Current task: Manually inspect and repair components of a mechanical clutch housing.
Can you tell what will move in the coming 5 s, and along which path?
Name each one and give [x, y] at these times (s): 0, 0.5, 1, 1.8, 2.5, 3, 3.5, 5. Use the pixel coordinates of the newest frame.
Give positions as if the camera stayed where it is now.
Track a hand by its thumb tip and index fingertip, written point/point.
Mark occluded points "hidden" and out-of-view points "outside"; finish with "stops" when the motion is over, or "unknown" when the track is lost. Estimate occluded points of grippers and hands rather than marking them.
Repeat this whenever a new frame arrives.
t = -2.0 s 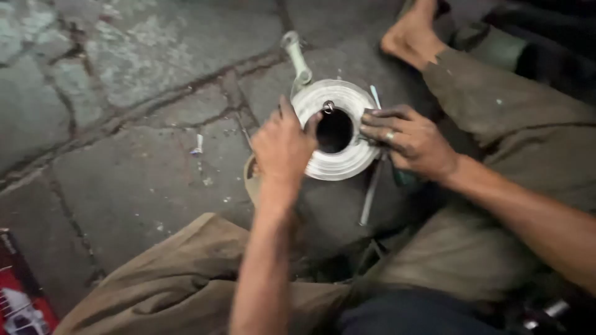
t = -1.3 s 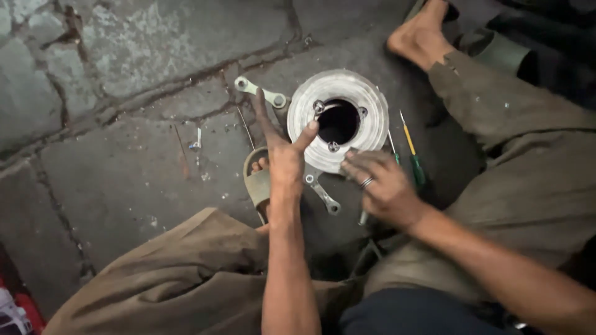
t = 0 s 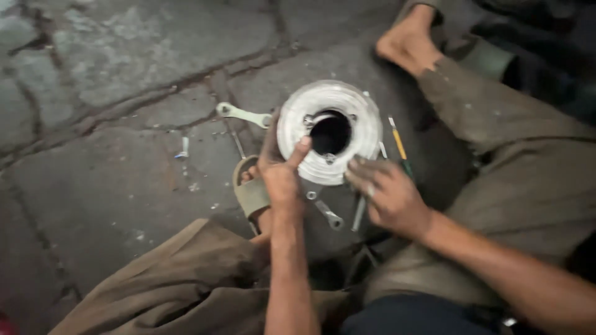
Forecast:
small dark piece of sandpaper: [356, 171] [362, 135] [363, 166] [367, 154] [337, 173] [324, 164] [338, 166] [301, 159]
left hand: [307, 139]/[276, 110] [308, 144]/[276, 116] [309, 143]/[279, 117] [307, 145]/[274, 118] [296, 138]/[275, 111] [270, 132]/[279, 108] [268, 132]/[282, 107] [246, 143]/[287, 104]
right hand: [376, 191]/[348, 173] [375, 147]/[354, 133] [382, 184]/[355, 165] [389, 168]/[363, 152] [344, 195]/[325, 176] [345, 187]/[309, 168] [365, 202]/[329, 177] [307, 185]/[288, 159]

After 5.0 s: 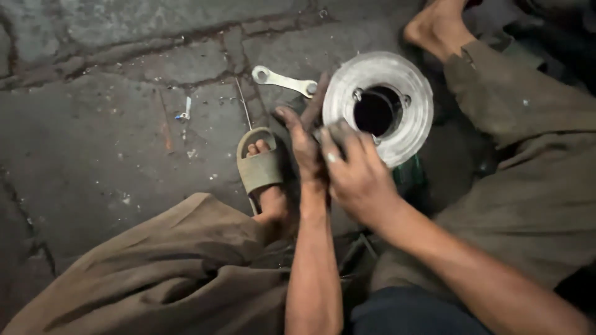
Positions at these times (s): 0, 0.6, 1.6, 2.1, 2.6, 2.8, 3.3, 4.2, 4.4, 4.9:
round metal clutch housing with link arms: [377, 110] [377, 107] [383, 119] [379, 117] [374, 117] [382, 121] [379, 116] [382, 118] stops
small dark piece of sandpaper: [338, 133] [342, 131] [348, 145] [359, 158] [349, 155] [349, 150] [373, 166] [365, 161] [356, 161] [363, 161]
left hand: [278, 108]/[325, 76] [283, 105]/[329, 77] [281, 107]/[333, 84] [271, 107]/[329, 86] [274, 105]/[331, 83] [278, 104]/[332, 85] [278, 104]/[331, 83] [285, 102]/[338, 82] [280, 102]/[334, 82] [289, 103]/[334, 87]
right hand: [338, 163]/[326, 130] [342, 158]/[333, 124] [356, 176]/[341, 140] [366, 182]/[350, 155] [355, 185]/[338, 151] [359, 177]/[337, 145] [392, 188]/[368, 162] [384, 195]/[349, 167] [380, 197]/[345, 172] [371, 188]/[349, 171]

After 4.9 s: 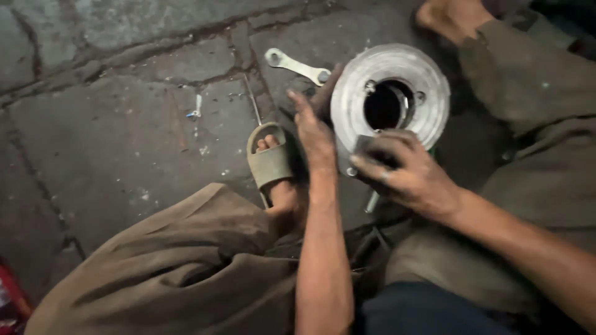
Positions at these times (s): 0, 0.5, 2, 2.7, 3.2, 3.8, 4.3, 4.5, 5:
small dark piece of sandpaper: [369, 150] [350, 144] [360, 146] [349, 147] [348, 143] [371, 154] [346, 143] [367, 155] [348, 141]
left hand: [289, 94]/[337, 73] [295, 88]/[341, 69] [303, 80]/[340, 66] stops
right hand: [378, 177]/[354, 161] [369, 175]/[339, 157] [371, 188]/[349, 164] [370, 190]/[351, 158] [356, 184]/[334, 158] [383, 183]/[359, 165] [354, 170]/[330, 153] [387, 182]/[362, 166] [358, 163]/[335, 150]

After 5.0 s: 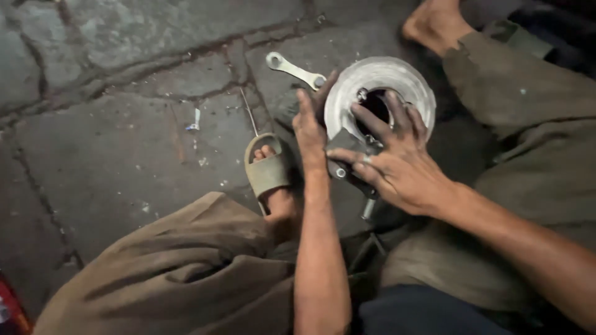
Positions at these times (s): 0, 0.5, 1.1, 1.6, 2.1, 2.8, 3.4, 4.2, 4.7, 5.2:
small dark piece of sandpaper: [346, 148] [359, 157] [345, 146] [362, 155] [340, 145] [341, 140] [357, 151] [340, 147] stops
left hand: [301, 91]/[337, 78] [302, 90]/[342, 78] [293, 91]/[335, 76] [298, 89]/[338, 74] [296, 92]/[333, 77] [295, 89]/[335, 74] [297, 86]/[334, 72] [297, 82]/[335, 70] [299, 82]/[334, 65] [277, 92]/[318, 68]
right hand: [356, 168]/[333, 157] [374, 185]/[352, 169] [356, 173]/[334, 156] [375, 183]/[357, 169] [346, 166]/[330, 154] [347, 163]/[327, 150] [362, 173]/[344, 160] [399, 176]/[375, 151] [424, 304]/[379, 234] [306, 90]/[283, 65]

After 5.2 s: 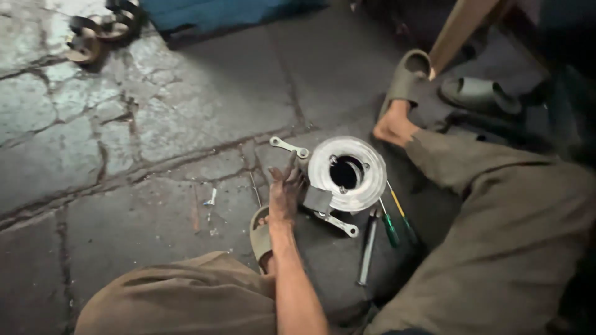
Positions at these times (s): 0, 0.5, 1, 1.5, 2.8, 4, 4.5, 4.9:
round metal clutch housing with link arms: [346, 173] [346, 173] [346, 173] [346, 173] [346, 173] [346, 173] [363, 172] [372, 174]
small dark piece of sandpaper: [318, 200] [318, 200] [325, 209] [319, 200] [395, 197] [389, 194] [404, 155] [409, 152]
left hand: [269, 167]/[297, 151] [289, 156]/[277, 159] [348, 221]/[304, 191] [335, 198]/[305, 172] [392, 196]/[390, 173] [397, 197]/[397, 185] [346, 143]/[316, 125] [363, 152]/[343, 130]
right hand: [287, 159]/[272, 147] [491, 201]/[413, 174] [528, 235]/[461, 212] [577, 234]/[524, 224] [413, 202]/[414, 196] [405, 209]/[398, 192] [402, 171]/[387, 148] [413, 166]/[385, 146]

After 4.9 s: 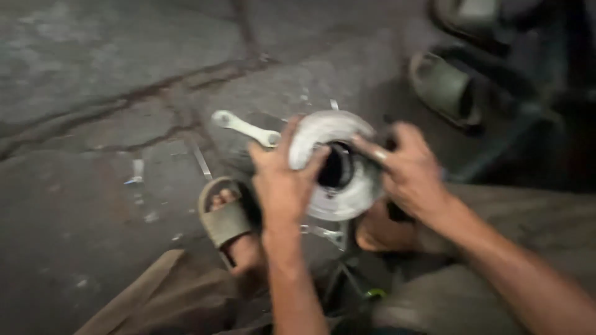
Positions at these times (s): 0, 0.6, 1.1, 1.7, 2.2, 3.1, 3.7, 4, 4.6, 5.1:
round metal clutch housing with link arms: [333, 165] [329, 164] [318, 166] [329, 168] [321, 168] [297, 170] [307, 167] [304, 163] [301, 168] [306, 161]
small dark piece of sandpaper: [384, 146] [371, 150] [339, 135] [369, 155] [338, 132] [344, 179] [350, 166] [352, 180] [349, 180] [347, 169]
left hand: [322, 152]/[292, 117] [314, 153]/[286, 120] [315, 157]/[289, 121] [317, 159]/[296, 122] [317, 161]/[297, 123] [307, 161]/[323, 120] [292, 151]/[270, 117] [285, 151]/[267, 126] [288, 150]/[269, 129] [286, 150]/[272, 131]
right hand: [386, 161]/[352, 137] [383, 164]/[341, 147] [366, 155]/[324, 139] [392, 165]/[346, 155] [362, 155]/[320, 144] [358, 202]/[329, 177] [352, 181]/[328, 150] [357, 199]/[329, 167] [359, 199]/[332, 165] [354, 186]/[326, 155]

